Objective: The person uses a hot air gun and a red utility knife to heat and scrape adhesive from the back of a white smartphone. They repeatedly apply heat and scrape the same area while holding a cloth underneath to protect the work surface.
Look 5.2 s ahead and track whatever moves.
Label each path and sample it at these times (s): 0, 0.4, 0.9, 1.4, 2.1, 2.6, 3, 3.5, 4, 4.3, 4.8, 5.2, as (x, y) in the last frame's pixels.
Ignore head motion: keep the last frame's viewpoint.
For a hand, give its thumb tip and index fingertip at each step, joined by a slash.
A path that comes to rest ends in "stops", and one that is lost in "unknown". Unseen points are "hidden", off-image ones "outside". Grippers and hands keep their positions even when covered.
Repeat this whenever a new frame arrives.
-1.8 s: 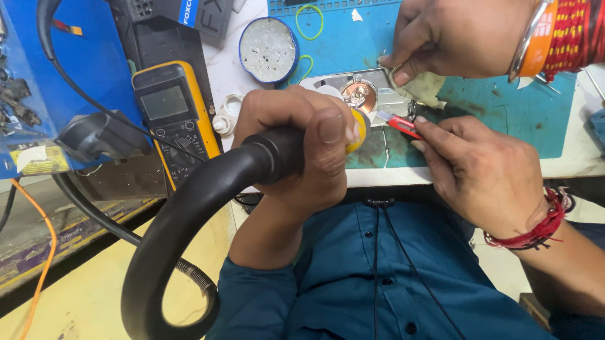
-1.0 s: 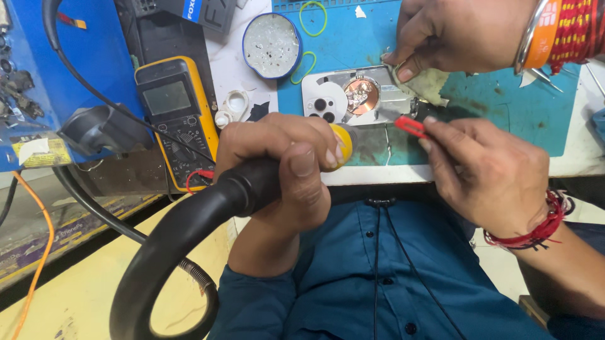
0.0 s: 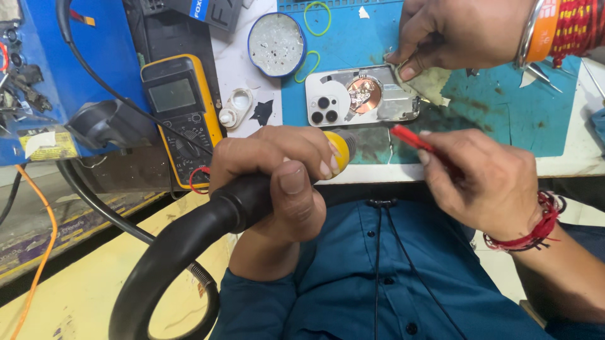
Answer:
black and yellow hot air gun: (263, 193) (285, 172) (292, 173) (284, 182) (252, 216) (256, 215) (268, 207) (285, 182) (275, 195) (256, 218) (248, 230) (251, 227)
red utility knife: (414, 140) (411, 130) (408, 132) (397, 142) (434, 133) (411, 132) (408, 131) stops
left hand: (293, 170)/(282, 157) (320, 151)/(303, 138) (326, 152)/(307, 140) (318, 161)/(299, 147) (277, 202)/(267, 186) (284, 201)/(275, 185) (295, 191)/(284, 174) (314, 161)/(297, 147) (304, 176)/(287, 156) (274, 209)/(264, 183) (255, 227)/(249, 196) (263, 219)/(259, 192)
right hand: (426, 156)/(427, 138) (430, 152)/(426, 130) (428, 160)/(418, 131) (411, 162)/(406, 140) (444, 149)/(454, 134) (426, 153)/(424, 131) (434, 157)/(420, 130) (432, 162)/(414, 128) (421, 156)/(417, 129) (418, 151)/(416, 129) (421, 145)/(424, 126) (418, 146)/(418, 127)

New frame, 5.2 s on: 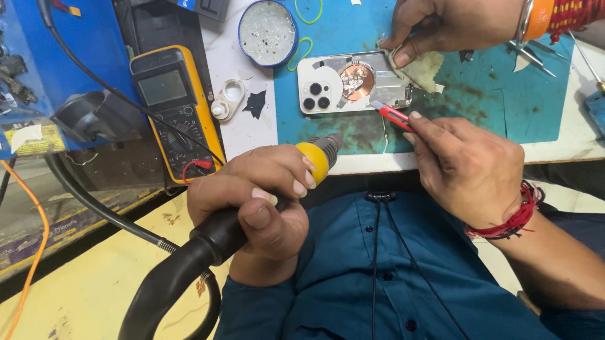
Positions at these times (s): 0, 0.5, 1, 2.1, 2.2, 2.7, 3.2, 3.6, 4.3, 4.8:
black and yellow hot air gun: (242, 219) (248, 212) (244, 212) (259, 179) (260, 174) (280, 162) (283, 164) (253, 198) (237, 219) (238, 219)
left hand: (253, 211)/(250, 185) (260, 205)/(255, 177) (255, 204)/(251, 179) (286, 159)/(272, 144) (288, 156)/(275, 141) (316, 140)/(295, 127) (319, 145)/(298, 130) (277, 186)/(266, 165) (249, 210)/(244, 186) (253, 214)/(249, 188)
right hand: (412, 137)/(411, 118) (419, 144)/(411, 117) (411, 133)/(409, 113) (418, 128)/(423, 111) (418, 128)/(424, 111) (415, 129)/(421, 113) (415, 129)/(419, 113) (413, 130)/(418, 112) (410, 135)/(416, 117) (418, 129)/(423, 112)

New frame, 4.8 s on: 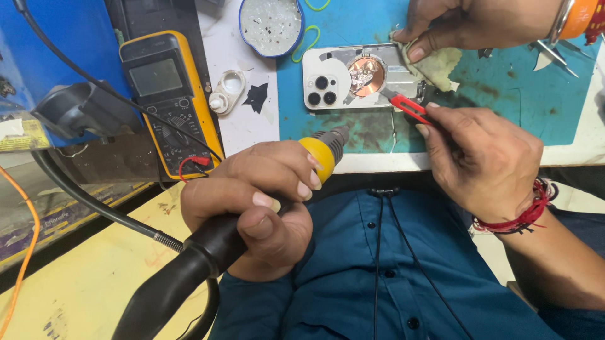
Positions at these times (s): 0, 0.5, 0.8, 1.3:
black and yellow hot air gun: (238, 225) (272, 188) (285, 170) (294, 165)
left hand: (255, 221)/(250, 190) (307, 171)/(285, 152) (323, 151)/(299, 135) (337, 142)/(310, 125)

